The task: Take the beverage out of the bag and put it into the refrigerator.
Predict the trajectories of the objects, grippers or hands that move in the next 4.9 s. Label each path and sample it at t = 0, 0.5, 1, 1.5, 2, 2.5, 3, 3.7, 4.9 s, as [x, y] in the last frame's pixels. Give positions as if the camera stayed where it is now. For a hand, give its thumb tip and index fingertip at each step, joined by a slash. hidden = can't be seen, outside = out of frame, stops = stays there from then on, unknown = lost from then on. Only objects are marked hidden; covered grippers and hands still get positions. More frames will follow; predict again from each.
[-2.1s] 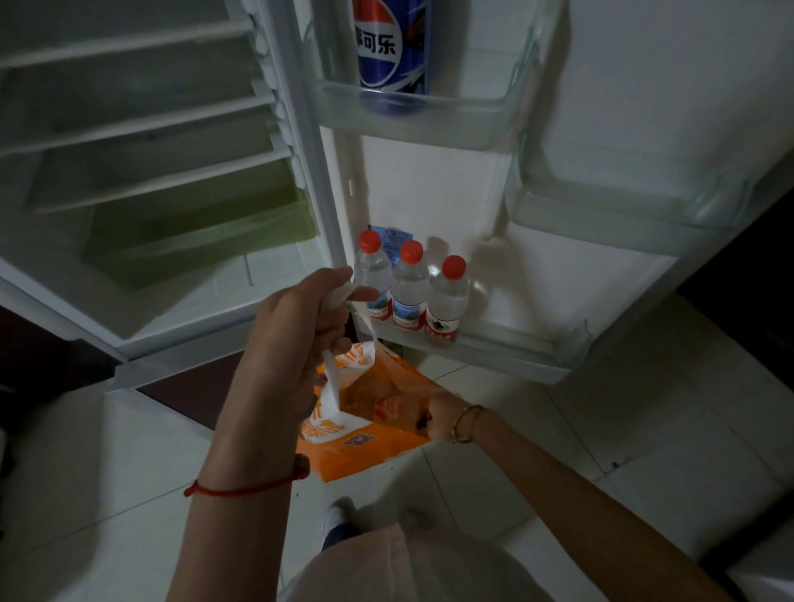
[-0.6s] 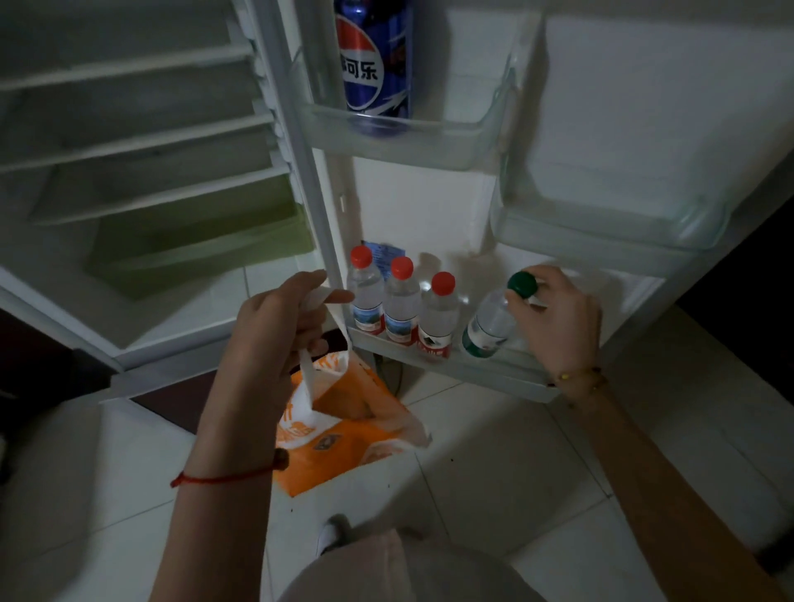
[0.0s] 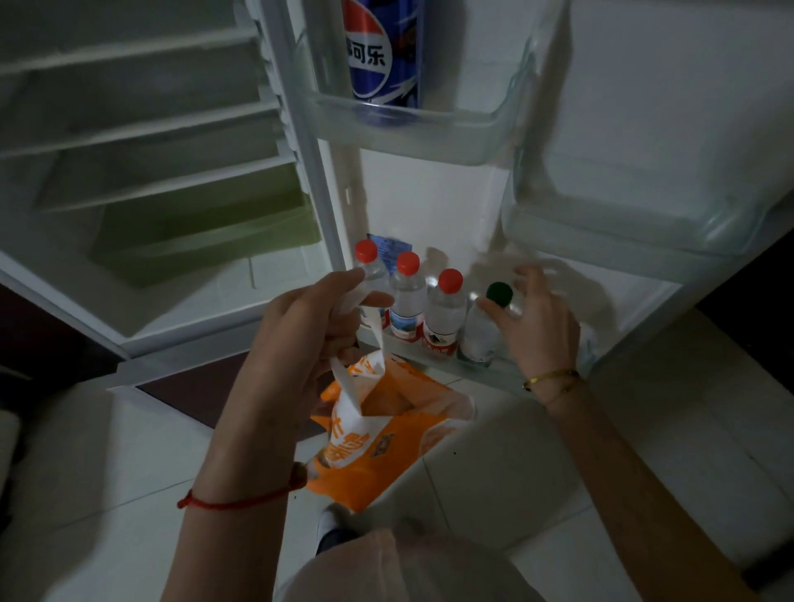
white-capped clear bottle: hidden hidden hidden hidden [475, 394] [556, 344] [533, 330] [529, 339] [531, 344]
orange and white plastic bag: [378, 428] [374, 437] [381, 442] [419, 442] [423, 454] [397, 426] [402, 437] [398, 415] [235, 456]
left hand: [356, 271]/[390, 300] [387, 282]/[422, 308] [373, 296]/[409, 316] [391, 292]/[424, 309] [425, 309]/[451, 322] [402, 319]/[426, 325] [390, 319]/[411, 331] [390, 306]/[411, 313] [137, 410]/[157, 422]
right hand: [481, 298]/[512, 277] [415, 419]/[411, 430] [403, 433]/[395, 392] [437, 405]/[453, 419] [476, 388]/[501, 370] [577, 329]/[609, 320] [564, 318]/[551, 299] [562, 328]/[532, 310] [249, 395]/[245, 390]

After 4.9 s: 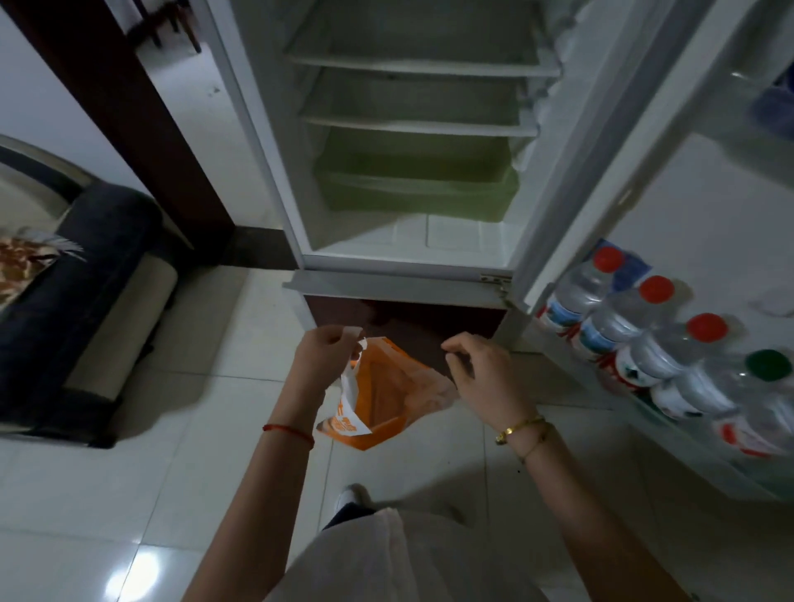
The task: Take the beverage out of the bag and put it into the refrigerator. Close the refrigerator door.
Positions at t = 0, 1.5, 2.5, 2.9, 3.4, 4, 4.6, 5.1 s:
orange and white plastic bag: [381, 393] [286, 369] stops
upper refrigerator door: [701, 230] [701, 230] [701, 230] [701, 230] [701, 230] [701, 230] outside outside
left hand: [355, 327]/[365, 344] [278, 281]/[273, 232] [505, 338]/[547, 264] [718, 432]/outside outside outside outside outside
right hand: [449, 355]/[443, 347] [374, 298]/[387, 278] [733, 458]/[789, 424] outside outside outside outside outside

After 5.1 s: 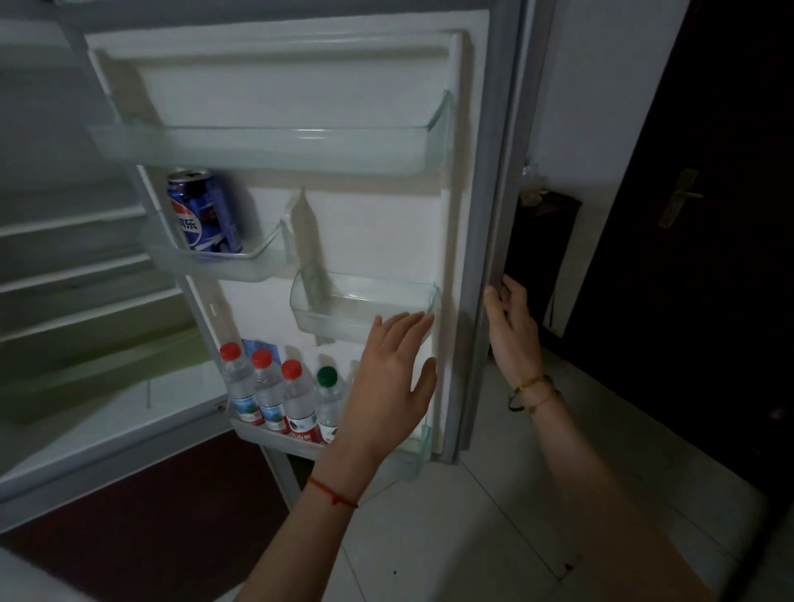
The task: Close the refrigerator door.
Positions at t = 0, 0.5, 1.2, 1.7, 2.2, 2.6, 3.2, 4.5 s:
upper refrigerator door: [316, 230] [292, 262] [157, 395] outside outside outside outside outside
left hand: [432, 358]/[430, 317] [383, 416]/[398, 371] outside outside outside outside outside outside
right hand: [490, 288]/[503, 273] [485, 356]/[484, 341] [223, 597]/[247, 583] outside outside outside outside outside

